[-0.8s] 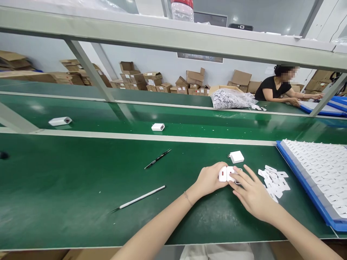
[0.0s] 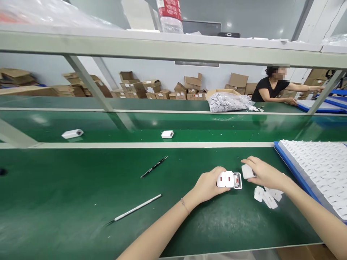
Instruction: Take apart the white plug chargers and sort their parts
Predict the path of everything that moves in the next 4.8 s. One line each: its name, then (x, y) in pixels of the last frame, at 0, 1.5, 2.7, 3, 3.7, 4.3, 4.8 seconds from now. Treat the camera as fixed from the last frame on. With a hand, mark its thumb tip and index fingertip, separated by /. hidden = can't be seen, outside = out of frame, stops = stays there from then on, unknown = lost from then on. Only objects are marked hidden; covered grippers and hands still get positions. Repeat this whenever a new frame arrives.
white plug charger: (222, 180) (232, 182) (221, 184) stops
white plug charger: (229, 180) (237, 178) (230, 182) (230, 182) (230, 185) hidden hidden
white plug charger: (248, 171) (247, 175) (246, 177) (246, 177) (247, 181) (246, 180) (249, 181)
white slotted charger cover: (229, 179) (237, 178) (230, 182) (230, 182) (230, 185) hidden hidden
white slotted charger cover: hidden hidden hidden hidden (258, 184) (267, 186) (249, 180)
left hand: (230, 190)/(227, 176) (240, 187)/(239, 169) (241, 177)/(242, 175) (242, 177)/(242, 177) (250, 168)/(248, 172) (247, 190)/(249, 178) (244, 185)/(243, 183)
right hand: (249, 177)/(240, 163) (246, 186)/(239, 184) (251, 200)/(237, 186) (244, 197)/(236, 185) (262, 188)/(259, 188) (265, 186)/(262, 174) (247, 182)/(250, 171)

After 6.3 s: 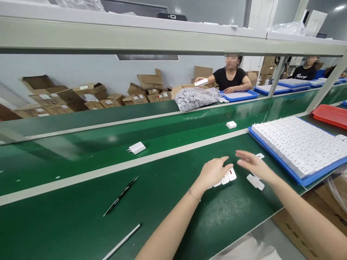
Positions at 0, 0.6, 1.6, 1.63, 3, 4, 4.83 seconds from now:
white plug charger: (209, 187) (209, 187) (209, 187) (209, 187) (210, 190) (215, 206) (216, 205)
white plug charger: (217, 183) (217, 183) (217, 183) (217, 183) (218, 183) (223, 203) (225, 203)
white plug charger: (224, 179) (224, 179) (224, 179) (224, 179) (225, 178) (230, 198) (233, 199)
white plug charger: (232, 174) (232, 174) (232, 174) (232, 174) (231, 173) (239, 198) (244, 197)
white plug charger: (232, 125) (235, 123) (208, 153) stops
white plug charger: (137, 148) (137, 148) (168, 138) (169, 139) (205, 148) stops
left hand: (231, 163)/(230, 161) (245, 165)/(233, 169) (178, 140)/(174, 136) (178, 141)/(174, 136) (215, 181)/(206, 184) (229, 218)/(220, 195) (224, 221)/(216, 195)
right hand: (239, 160)/(235, 151) (232, 125)/(232, 122) (245, 174)/(234, 164) (245, 176)/(235, 166) (233, 173)/(229, 161) (243, 222)/(229, 189) (252, 216)/(236, 185)

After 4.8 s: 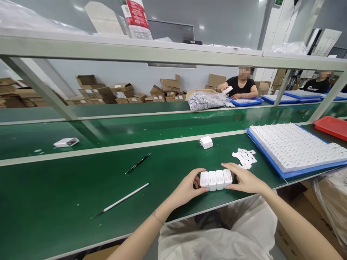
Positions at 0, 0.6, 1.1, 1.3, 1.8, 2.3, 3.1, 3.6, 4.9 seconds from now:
white plug charger: (204, 181) (204, 181) (203, 182) (209, 176) (304, 108) (309, 126) hidden hidden hidden
white plug charger: (212, 181) (212, 180) (211, 181) (217, 175) (310, 110) (313, 129) hidden hidden hidden
white plug charger: (220, 180) (219, 180) (219, 181) (225, 177) (315, 115) (316, 133) hidden hidden hidden
white plug charger: (228, 178) (227, 179) (227, 179) (233, 177) (322, 119) (320, 136) (316, 140) hidden hidden
left hand: (208, 189)/(206, 173) (212, 188)/(211, 176) (211, 190)/(209, 172) (219, 180)/(218, 168) (305, 116)/(311, 109) (311, 130)/(315, 128) (321, 134)/(313, 136) (313, 128)/(314, 132) (212, 128)/(210, 129)
right hand: (230, 191)/(222, 166) (224, 172)/(219, 174) (228, 184)/(221, 166) (226, 185)/(222, 167) (310, 118)/(313, 111) (314, 134)/(316, 132) (314, 138)/(315, 136) (318, 131)/(313, 131) (246, 125)/(242, 126)

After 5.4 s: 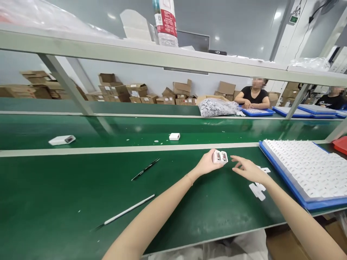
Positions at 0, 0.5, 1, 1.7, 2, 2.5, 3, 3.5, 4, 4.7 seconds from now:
white plug charger: (224, 157) (218, 177) stops
white plug charger: (217, 157) (210, 177) stops
white plug charger: (175, 136) (175, 136) (191, 133) (201, 183) (206, 179) (205, 182) (205, 180) (205, 186) (202, 184) (206, 179)
white slotted charger cover: hidden hidden hidden (246, 166) (221, 173) (203, 178) (204, 179) hidden hidden (204, 179)
left hand: (224, 165)/(221, 156) (217, 190)/(215, 162) (204, 127)/(203, 124) (200, 192)/(201, 177) (204, 190)/(205, 170) (203, 189)/(206, 172) (207, 181)/(206, 173) (209, 181)/(209, 180) (210, 183)/(209, 182) (207, 175)/(207, 172)
right hand: (233, 167)/(228, 157) (221, 188)/(216, 169) (271, 191)/(264, 187) (245, 169)/(241, 164) (224, 172)/(214, 170) (202, 176)/(196, 182) (194, 167)/(192, 163) (177, 171)/(188, 174) (177, 171)/(188, 174) (229, 151)/(229, 156)

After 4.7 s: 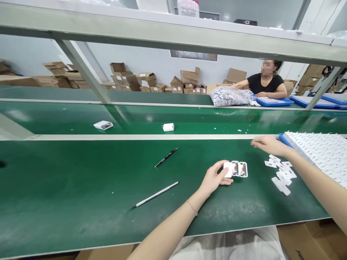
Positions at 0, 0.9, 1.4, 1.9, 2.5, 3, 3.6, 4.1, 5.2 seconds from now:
white plug charger: (228, 170) (227, 171) (228, 170) (227, 169) (226, 168) (225, 168) (227, 169) (226, 169) (278, 211)
white plug charger: (169, 127) (169, 127) (169, 127) (169, 127) (169, 127) (169, 127) (169, 127) hidden (246, 145)
left hand: (232, 167)/(229, 163) (232, 167)/(230, 162) (234, 175)/(232, 163) (234, 175)/(230, 163) (233, 172)/(230, 161) (231, 172)/(230, 162) (232, 174)/(229, 163) (231, 175)/(229, 164) (279, 230)/(267, 190)
right hand: (253, 142)/(252, 148) (230, 177)/(237, 170) (230, 176)/(240, 172) (231, 167)/(234, 163) (226, 167)/(231, 160) (227, 166)/(231, 160) (223, 149)/(225, 148) unknown

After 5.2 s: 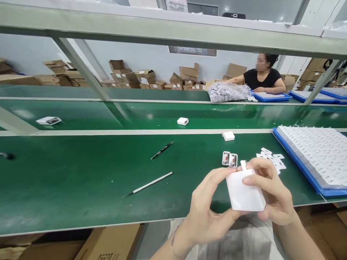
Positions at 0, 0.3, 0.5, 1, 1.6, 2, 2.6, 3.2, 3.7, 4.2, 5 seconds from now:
white plug charger: (246, 191) (253, 198) (249, 189) (204, 159) (220, 158) (219, 158) (219, 158) (219, 158) (220, 158) (219, 161) (219, 162)
white plug charger: (228, 136) (228, 136) (228, 136) (228, 136) (231, 137) (241, 163) stops
white plug charger: (183, 121) (183, 121) (183, 121) (183, 121) (183, 121) (213, 114) (214, 123) (211, 158) (211, 162) stops
white slotted charger cover: hidden hidden hidden (207, 160) (220, 158) (219, 158) (219, 158) (219, 158) (220, 158) hidden hidden
white slotted charger cover: hidden hidden hidden hidden hidden hidden (265, 151) (227, 153) (227, 158) (226, 157) (225, 155)
left hand: (246, 207)/(238, 173) (254, 218)/(247, 182) (251, 203)/(242, 175) (206, 155)/(205, 161) (216, 153)/(213, 161) (216, 123)/(214, 119) (212, 132)/(210, 125) (214, 168)/(214, 155) (228, 166)/(225, 156) (225, 160)/(225, 152) (229, 164)/(227, 152)
right hand: (260, 220)/(242, 183) (266, 229)/(248, 210) (260, 206)/(244, 196) (253, 162)/(246, 155) (232, 143)/(230, 135) (242, 172)/(235, 155) (265, 149)/(264, 148) (229, 152)/(226, 149) (228, 156)/(224, 155) (228, 154)/(227, 156) (227, 157)/(231, 155)

